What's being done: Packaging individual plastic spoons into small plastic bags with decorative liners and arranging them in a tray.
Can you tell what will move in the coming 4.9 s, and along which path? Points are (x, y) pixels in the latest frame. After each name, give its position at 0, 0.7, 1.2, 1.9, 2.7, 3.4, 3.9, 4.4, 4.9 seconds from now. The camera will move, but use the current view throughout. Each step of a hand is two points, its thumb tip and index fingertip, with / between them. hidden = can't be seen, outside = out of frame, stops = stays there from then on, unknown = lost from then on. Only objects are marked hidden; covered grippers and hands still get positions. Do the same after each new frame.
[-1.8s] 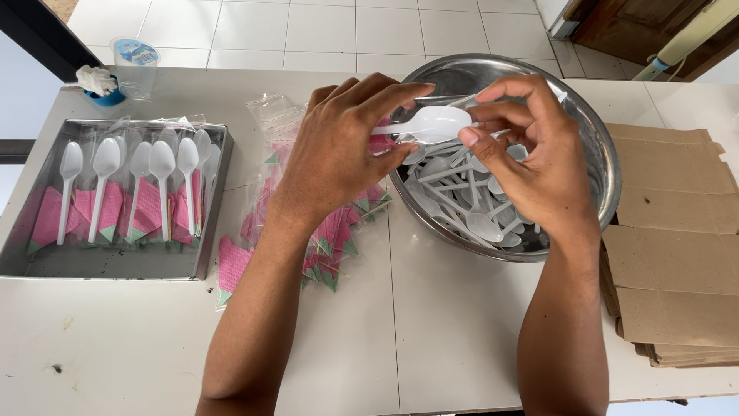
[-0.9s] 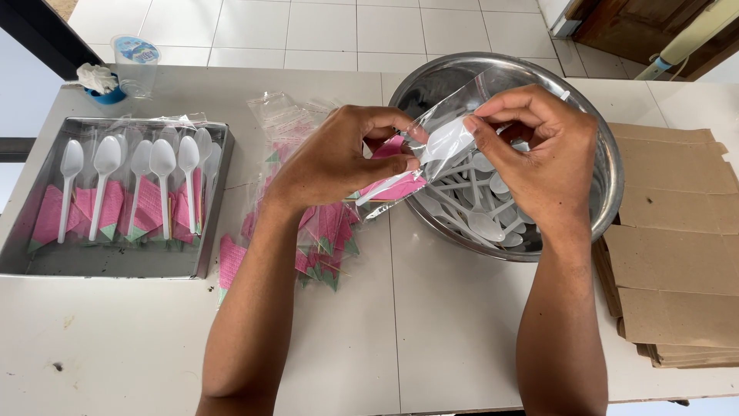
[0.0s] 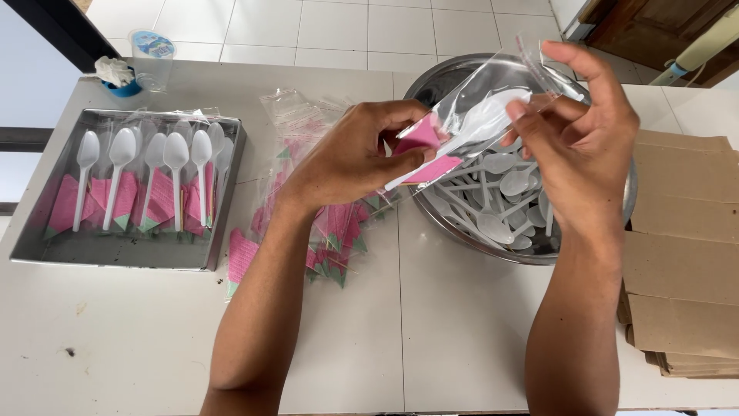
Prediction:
clear bag with pink liner: (456, 125) (249, 70) (121, 173) (142, 177) stops
white plastic spoon: (464, 136) (253, 64) (121, 166) (142, 168) stops
clear bag with pink liner: hidden (310, 188) (310, 188) (322, 185) (313, 100) (413, 120) (410, 131) (419, 140) (404, 136)
left hand: (429, 149)/(432, 154) (254, 96)/(248, 74) (140, 187)/(108, 164) (332, 199)/(310, 186) (304, 90)/(300, 86) (381, 151)/(390, 144) (393, 155)/(381, 138) (410, 154)/(414, 96) (388, 148)/(390, 137)
right hand: (507, 104)/(543, 49) (609, 85)/(608, 67) (571, 114)/(563, 92) (551, 144)/(532, 112) (491, 149)/(474, 122) (469, 126)/(482, 72) (467, 133)/(456, 124) (486, 127)/(457, 118) (474, 128)/(450, 102)

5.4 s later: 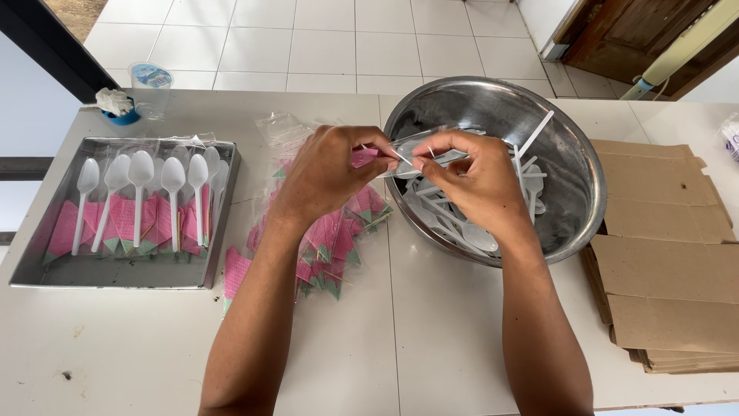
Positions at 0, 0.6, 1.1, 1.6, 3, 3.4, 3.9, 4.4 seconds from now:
clear bag with pink liner: (398, 156) (398, 155) (400, 128) (403, 137) (399, 130) (397, 130) (389, 125) (397, 128)
white plastic spoon: hidden hidden hidden hidden (498, 200) (519, 162) (519, 105) (491, 119)
left hand: (389, 167)/(398, 159) (395, 168)/(407, 154) (398, 152)/(412, 101) (395, 157)/(415, 117) (385, 156)/(392, 114) (391, 152)/(389, 118) (384, 151)/(379, 108) (393, 157)/(392, 115)
right hand: (423, 163)/(415, 149) (425, 159)/(409, 154) (430, 151)/(419, 115) (443, 139)/(424, 126) (484, 206)/(480, 204) (521, 147)/(514, 145) (565, 120)/(572, 115) (538, 131)/(540, 121)

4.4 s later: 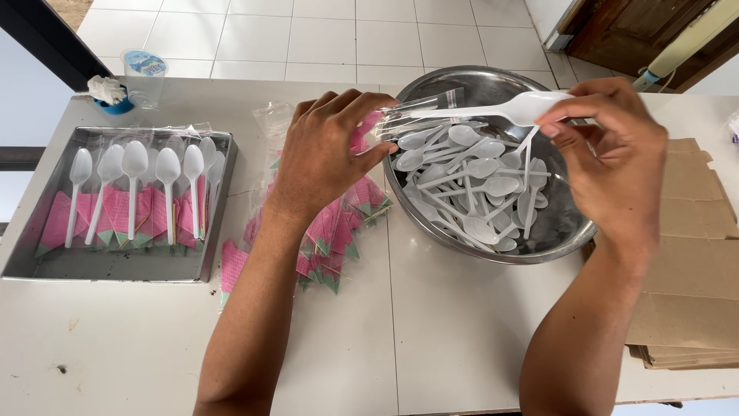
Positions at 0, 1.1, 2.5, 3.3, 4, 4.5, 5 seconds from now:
clear bag with pink liner: (398, 119) (405, 131) (418, 140) (416, 135) (420, 135) (430, 130) (207, 108)
white plastic spoon: (497, 111) (414, 129) (414, 149) (425, 142) (422, 147) (439, 143) (215, 96)
left hand: (394, 149)/(393, 105) (402, 155)/(404, 114) (412, 173)/(420, 117) (399, 156)/(405, 155) (398, 173)/(408, 154) (400, 170)/(420, 148) (214, 123)/(203, 95)
right hand: (544, 123)/(547, 113) (475, 125)/(451, 119) (442, 142)/(457, 80) (458, 135)/(459, 115) (464, 126)/(461, 123) (471, 128)/(476, 114) (528, 89)/(483, 96)

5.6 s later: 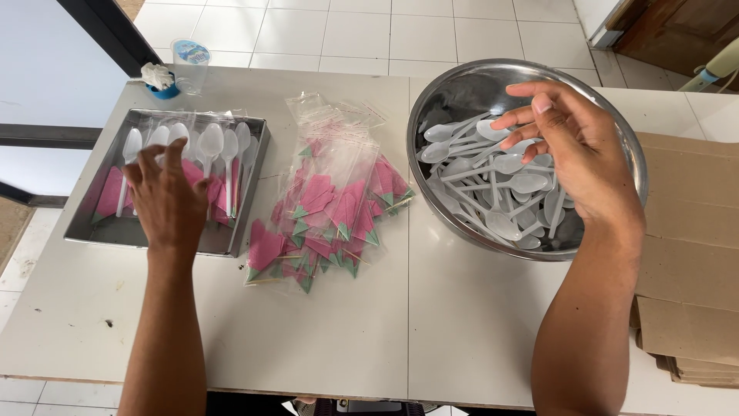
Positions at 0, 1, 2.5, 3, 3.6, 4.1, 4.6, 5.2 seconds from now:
clear bag with pink liner: (179, 168) (209, 169) stops
white plastic spoon: (178, 153) (215, 160) stops
clear bag with pink liner: (318, 176) (325, 169) (422, 121) (437, 125) (433, 107) (423, 114) (421, 101) (420, 100)
left hand: (210, 183)/(179, 141) (324, 153)/(317, 141) (428, 140)/(426, 132) (398, 143)/(398, 142) (415, 118)/(406, 60) (449, 110)/(463, 80) (418, 124)/(422, 73) (411, 122)/(412, 75)
right hand: (535, 96)/(509, 96) (533, 120)/(507, 110) (447, 142)/(448, 110) (487, 123)/(496, 126) (476, 132)/(461, 98) (477, 139)/(452, 100) (540, 122)/(523, 121) (516, 207)/(486, 214)

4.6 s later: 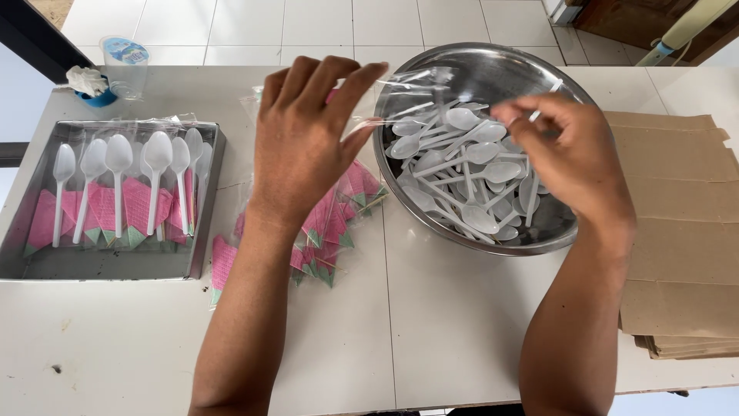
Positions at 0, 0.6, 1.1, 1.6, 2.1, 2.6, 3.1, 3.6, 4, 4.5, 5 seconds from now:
clear bag with pink liner: (381, 98) (379, 98) (377, 100) (380, 102) (384, 103) (402, 111) (407, 123) (409, 111) (366, 81) (396, 101) (390, 103)
wooden toothpick: hidden hidden hidden (460, 178) (469, 122) (471, 99) (421, 125) (400, 119) (355, 100) hidden hidden
white plastic spoon: hidden hidden hidden hidden hidden hidden (474, 188) (474, 188) (474, 188) (470, 189) (559, 85)
left hand: (381, 123)/(379, 67) (373, 120)/(369, 69) (372, 120)/(367, 70) (384, 122)/(371, 71) (391, 128)/(377, 75) (404, 137)/(394, 85) (426, 150)/(418, 98) (410, 139)/(401, 82) (380, 107)/(353, 68) (400, 140)/(377, 80) (392, 141)/(378, 85)
right hand: (511, 114)/(492, 113) (491, 201)/(461, 209) (490, 214)/(465, 228) (460, 172)/(454, 173) (490, 112)/(491, 101) (499, 97)/(506, 93) (450, 126)/(453, 113) (507, 93)/(480, 93) (496, 182)/(487, 184) (503, 190)/(494, 179) (656, 83)/(649, 69)

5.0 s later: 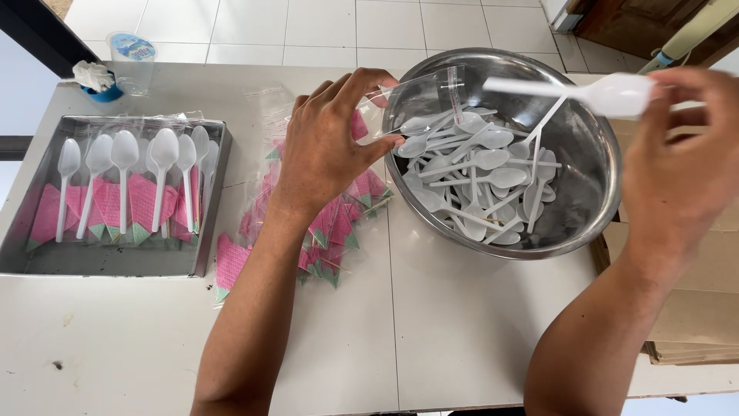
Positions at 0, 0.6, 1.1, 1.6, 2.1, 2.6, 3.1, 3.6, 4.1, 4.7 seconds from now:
clear bag with pink liner: (402, 106) (406, 111) (418, 120) (414, 123) (419, 123) (426, 126) (434, 135) (443, 118) (456, 114) (331, 66)
white plastic spoon: (574, 92) (500, 111) (434, 129) (410, 133) (405, 129) (412, 135) (430, 139) (438, 128) (454, 125) (341, 64)
left hand: (402, 143)/(391, 88) (407, 150)/(397, 91) (413, 153)/(405, 98) (422, 152)/(411, 102) (425, 156)/(414, 100) (432, 166)/(423, 105) (408, 149)/(413, 144) (416, 142)/(418, 136) (416, 151)/(412, 143) (328, 84)/(319, 67)
right hand: (665, 93)/(659, 78) (574, 89)/(567, 82) (482, 108)/(488, 101) (456, 110)/(460, 113) (442, 129)/(465, 109) (445, 129)/(477, 72) (462, 122)/(493, 77) (466, 129)/(510, 54) (484, 109)/(493, 101) (610, 77)/(599, 84)

